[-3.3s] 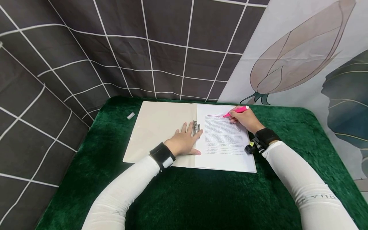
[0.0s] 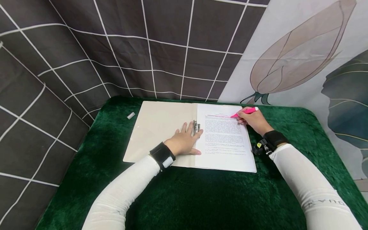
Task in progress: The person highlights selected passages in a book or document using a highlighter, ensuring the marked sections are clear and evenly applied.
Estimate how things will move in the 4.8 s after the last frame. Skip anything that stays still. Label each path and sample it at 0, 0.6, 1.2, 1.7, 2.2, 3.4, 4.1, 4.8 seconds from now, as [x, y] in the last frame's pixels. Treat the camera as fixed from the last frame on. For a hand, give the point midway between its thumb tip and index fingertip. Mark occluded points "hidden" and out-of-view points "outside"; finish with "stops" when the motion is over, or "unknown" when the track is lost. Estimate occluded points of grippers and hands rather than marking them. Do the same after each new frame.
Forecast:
pink highlighter: [244, 112] [246, 113] [249, 113] [250, 113] [252, 114] [256, 112] [234, 107] [219, 110]
right hand: [240, 113] [242, 114] [244, 114] [246, 113] [247, 113] [251, 111] [230, 106] [215, 109]

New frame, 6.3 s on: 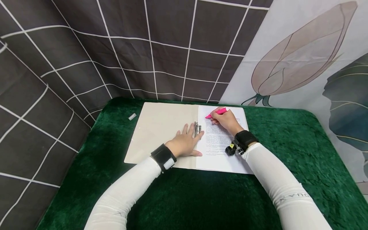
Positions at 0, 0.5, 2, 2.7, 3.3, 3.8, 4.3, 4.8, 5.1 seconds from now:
pink highlighter: [217, 113] [217, 113] [220, 113] [222, 113] [223, 113] stops
right hand: [213, 114] [214, 114] [217, 114] [218, 114] [219, 114] stops

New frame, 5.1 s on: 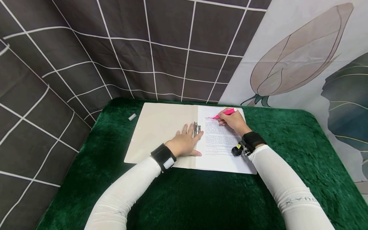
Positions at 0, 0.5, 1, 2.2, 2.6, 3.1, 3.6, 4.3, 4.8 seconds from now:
pink highlighter: [225, 114] [225, 114] [225, 114] [229, 114] [229, 114] [231, 114] [232, 114] [233, 115] [235, 115]
right hand: [221, 115] [222, 115] [222, 115] [225, 115] [226, 115] [228, 115] [229, 115] stops

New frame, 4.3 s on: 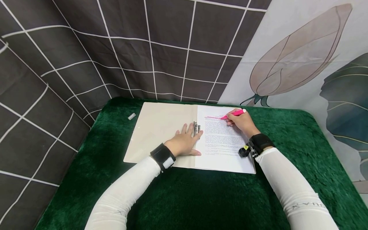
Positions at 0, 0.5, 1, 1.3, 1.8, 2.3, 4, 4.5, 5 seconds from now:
pink highlighter: [233, 114] [234, 115] [236, 115] [237, 115] [238, 115] [239, 115] [244, 116] [246, 116] [248, 116]
right hand: [230, 115] [231, 115] [233, 116] [233, 116] [234, 116] [236, 116] [240, 116] [242, 116] [244, 116]

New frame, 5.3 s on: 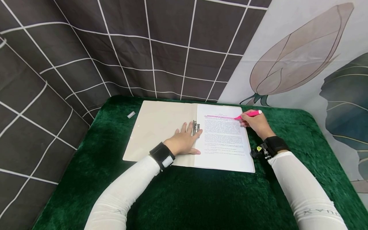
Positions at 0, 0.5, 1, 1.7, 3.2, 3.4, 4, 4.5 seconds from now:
pink highlighter: [248, 115] [250, 115] [251, 115] [251, 113] [217, 113] stops
right hand: [244, 115] [246, 115] [247, 115] [246, 112] [213, 114] stops

